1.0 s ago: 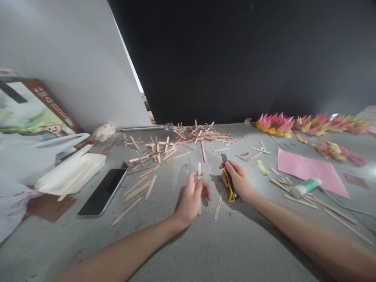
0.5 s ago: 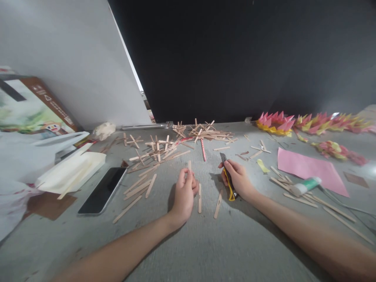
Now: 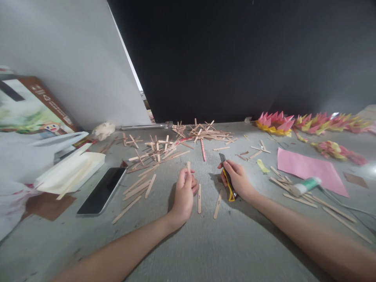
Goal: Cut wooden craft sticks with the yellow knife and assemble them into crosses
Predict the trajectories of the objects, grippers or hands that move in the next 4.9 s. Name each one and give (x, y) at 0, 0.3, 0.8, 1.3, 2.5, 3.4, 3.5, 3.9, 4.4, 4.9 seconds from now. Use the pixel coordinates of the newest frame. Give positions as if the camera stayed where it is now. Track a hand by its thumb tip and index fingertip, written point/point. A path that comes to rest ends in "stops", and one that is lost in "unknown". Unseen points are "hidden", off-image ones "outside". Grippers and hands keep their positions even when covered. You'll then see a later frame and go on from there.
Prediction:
yellow utility knife: (227, 179) (227, 180) (227, 180) (227, 180) (228, 180) (235, 160) (231, 166) (227, 169) (237, 166) (237, 166)
wooden craft stick: (189, 172) (190, 171) (191, 171) hidden (192, 171) (200, 161) (199, 158) (201, 154) (201, 152) (201, 158)
wooden craft stick: (217, 206) (217, 206) (217, 206) (217, 206) (217, 206) (217, 206) (217, 206) (217, 206) (218, 206) (210, 147)
right hand: (223, 161)/(219, 169) (223, 161)/(219, 169) (223, 162)/(219, 170) (223, 161)/(219, 170) (222, 162)/(218, 171) (228, 159)/(221, 159) (225, 164)/(218, 160) (221, 172)/(217, 166) (218, 208)/(220, 200) (216, 149)/(216, 152)

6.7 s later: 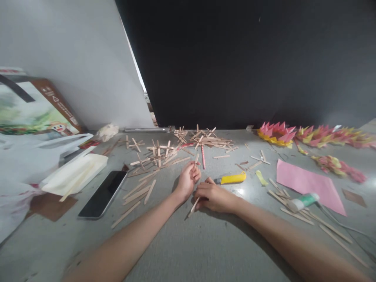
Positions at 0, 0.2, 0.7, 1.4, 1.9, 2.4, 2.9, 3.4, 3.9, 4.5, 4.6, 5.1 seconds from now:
wooden craft stick: (196, 161) (197, 162) (207, 171) (208, 171) (202, 168) (202, 167) (202, 168) (202, 173) (202, 174) (196, 167) stops
wooden craft stick: (195, 166) (196, 166) (208, 172) (209, 172) (205, 168) (205, 169) (202, 170) (205, 169) (204, 171) (197, 165) stops
wooden craft stick: (195, 204) (198, 194) (217, 162) (214, 164) (216, 164) (213, 170) (212, 174) (215, 163) (211, 162) (209, 165) stops
left hand: (196, 164)/(199, 165) (199, 164)/(200, 167) (210, 171)/(211, 176) (210, 172)/(211, 177) (207, 168)/(206, 170) (206, 168)/(204, 166) (205, 166)/(203, 167) (202, 165)/(199, 170) (201, 165)/(199, 171) (197, 163)/(194, 167) (196, 162)/(193, 166) (199, 164)/(195, 168)
right hand: (195, 208)/(197, 204) (201, 188)/(202, 190) (218, 164)/(218, 169) (218, 163)/(220, 172) (213, 166)/(211, 171) (208, 173)/(208, 175) (209, 176)/(205, 174) (214, 168)/(211, 165) (215, 166)/(214, 165) (213, 167)/(211, 169) (212, 168)/(211, 171) (210, 169)/(209, 173)

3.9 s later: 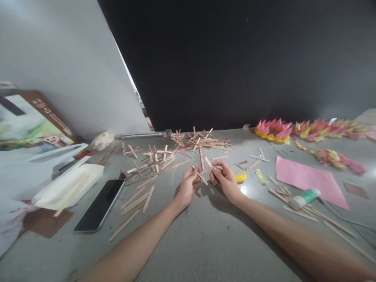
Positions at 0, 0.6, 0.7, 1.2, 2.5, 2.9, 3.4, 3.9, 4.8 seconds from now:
wooden craft stick: (201, 177) (195, 171) (193, 169) (195, 170) (195, 171) (195, 171) (203, 175) (204, 173) (204, 172)
wooden craft stick: (203, 174) (196, 168) (195, 166) (197, 166) (197, 166) (198, 166) (203, 174) (205, 169) (207, 170)
wooden craft stick: (210, 164) (207, 167) (207, 167) (205, 167) (203, 174) (202, 175) (200, 177) (202, 172) (202, 171)
left hand: (200, 169)/(198, 174) (195, 166)/(193, 170) (194, 165)/(192, 169) (198, 168)/(193, 171) (199, 168)/(195, 170) (200, 169)/(196, 172) (205, 179)/(203, 175) (208, 174)/(204, 166) (205, 171)/(207, 174)
right hand: (214, 168)/(213, 167) (211, 170)/(210, 171) (210, 171)/(210, 173) (209, 171)/(208, 175) stops

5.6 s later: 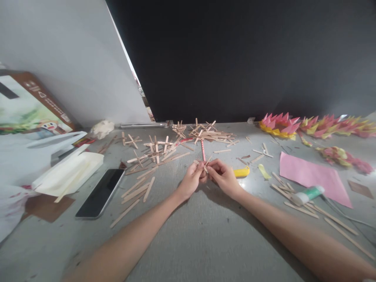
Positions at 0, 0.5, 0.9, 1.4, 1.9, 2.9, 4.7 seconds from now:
wooden craft stick: (204, 165) (204, 165) (204, 166) (204, 166) (204, 167) (202, 165) (197, 156)
right hand: (207, 167)/(207, 170) (207, 169)/(209, 171) (206, 169)/(208, 171) (205, 169)/(208, 172) (205, 169)/(208, 172) (206, 166)/(206, 168) (195, 167)/(196, 159)

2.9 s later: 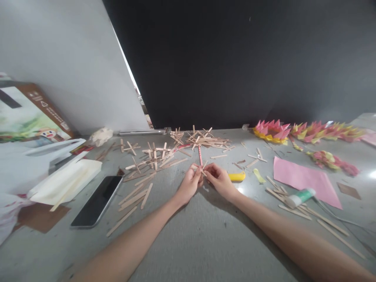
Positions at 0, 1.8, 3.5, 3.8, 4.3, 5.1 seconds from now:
wooden craft stick: (200, 170) (195, 161) (191, 143) stops
right hand: (203, 171)/(204, 173) (193, 173)/(195, 165) (189, 146)/(190, 141) (189, 143)/(190, 140) (190, 140)/(190, 137) (190, 141)/(190, 144)

